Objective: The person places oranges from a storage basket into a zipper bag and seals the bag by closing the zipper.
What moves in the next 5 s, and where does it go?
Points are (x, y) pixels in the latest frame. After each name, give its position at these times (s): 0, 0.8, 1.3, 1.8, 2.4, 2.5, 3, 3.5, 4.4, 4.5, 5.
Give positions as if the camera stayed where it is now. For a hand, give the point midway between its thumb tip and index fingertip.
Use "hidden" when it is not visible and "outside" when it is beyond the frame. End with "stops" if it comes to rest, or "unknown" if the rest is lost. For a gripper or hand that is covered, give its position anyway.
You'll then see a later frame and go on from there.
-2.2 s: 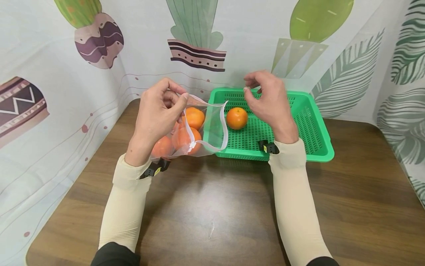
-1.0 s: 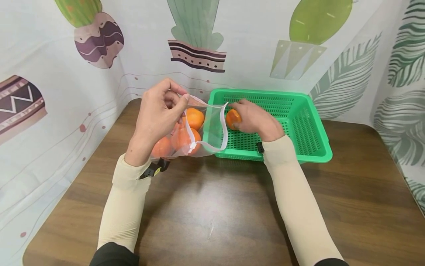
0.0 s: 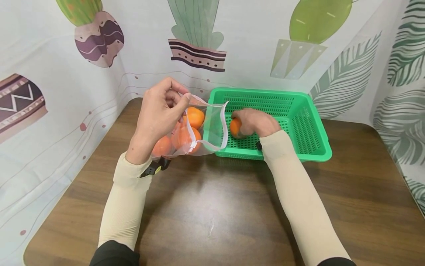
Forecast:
orange: (238, 127) (236, 122) (236, 110) (239, 100) (246, 96) (246, 96) (243, 100) (236, 106) (216, 121) (215, 123) (210, 124)
right hand: (238, 128) (235, 123) (236, 111) (237, 100) (244, 94) (245, 94) (241, 99) (232, 107) (213, 125) (211, 126) (206, 127)

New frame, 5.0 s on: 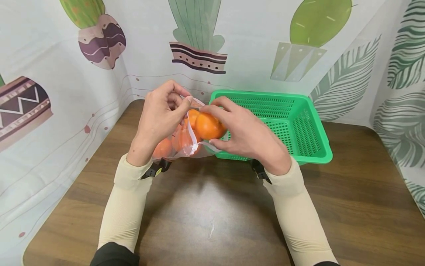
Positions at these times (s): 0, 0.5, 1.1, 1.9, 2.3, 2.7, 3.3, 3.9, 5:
left hand: (191, 97) (191, 98) (192, 98) (192, 98) (191, 98) (192, 98) (189, 98) (184, 95) (180, 92)
right hand: (207, 129) (203, 133) (203, 134) (207, 127) (209, 127) (211, 128) (210, 126) (211, 126) (223, 119)

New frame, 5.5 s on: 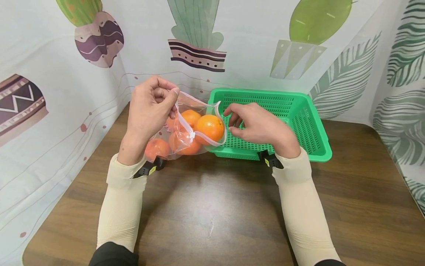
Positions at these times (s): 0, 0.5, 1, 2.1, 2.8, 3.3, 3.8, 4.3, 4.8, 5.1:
orange: (209, 129) (209, 129) (209, 129) (202, 128) (195, 153) (202, 158) (213, 163) (215, 163) (220, 175) (222, 176)
clear zipper bag of oranges: (186, 130) (185, 131) (187, 131) (185, 138) (189, 157) (198, 165) (214, 173) (215, 177) (209, 191) (211, 192)
left hand: (178, 91) (178, 90) (180, 91) (166, 93) (172, 120) (186, 138) (209, 157) (211, 155) (212, 161) (214, 161)
right hand: (229, 123) (223, 128) (225, 129) (220, 117) (213, 111) (214, 112) (215, 116) (222, 120) (253, 133) (251, 178)

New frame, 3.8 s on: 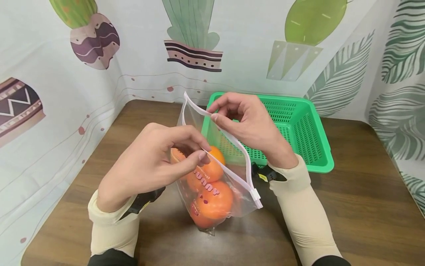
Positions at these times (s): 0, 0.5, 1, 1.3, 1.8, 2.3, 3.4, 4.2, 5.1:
orange: (210, 163) (213, 163) (217, 175) (220, 176) (222, 177) (221, 171) (248, 166) (249, 175) (254, 179)
clear zipper bag of oranges: (211, 172) (212, 176) (206, 190) (208, 191) (209, 192) (219, 187) (248, 175) (249, 179) (255, 179)
left hand: (206, 157) (208, 155) (209, 161) (211, 161) (211, 163) (212, 157) (196, 141) (185, 145) (282, 188)
right hand: (212, 116) (219, 120) (250, 132) (249, 176) (243, 180) (265, 175) (310, 154) (321, 152) (314, 159)

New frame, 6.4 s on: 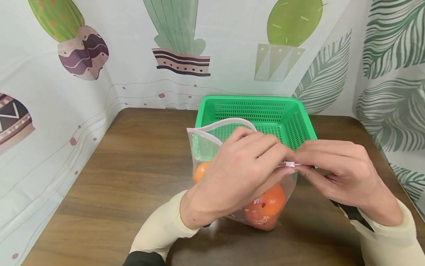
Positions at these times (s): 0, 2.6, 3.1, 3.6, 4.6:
orange: hidden (251, 185) (250, 185) (247, 185) (217, 164)
clear zipper bag of oranges: (239, 179) (255, 190) (254, 189) (250, 189) (218, 168)
left hand: (294, 162) (214, 163) (195, 163) (174, 163) (150, 118)

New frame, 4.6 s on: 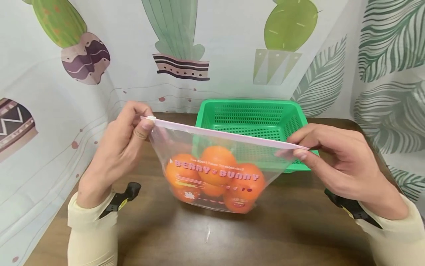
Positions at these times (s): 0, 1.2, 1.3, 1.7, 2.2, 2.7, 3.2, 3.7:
orange: (216, 166) (160, 150) (158, 148) (150, 145) (153, 140) (155, 137) (158, 137) (159, 137)
clear zipper bag of oranges: (217, 169) (160, 155) (158, 153) (150, 150) (153, 148) (156, 147) stops
left hand: (151, 121) (103, 104) (103, 103) (101, 102) (113, 102) (120, 101) (127, 102) (129, 105)
right hand: (296, 156) (216, 127) (212, 127) (200, 127) (197, 118) (202, 111) (203, 112) (203, 117)

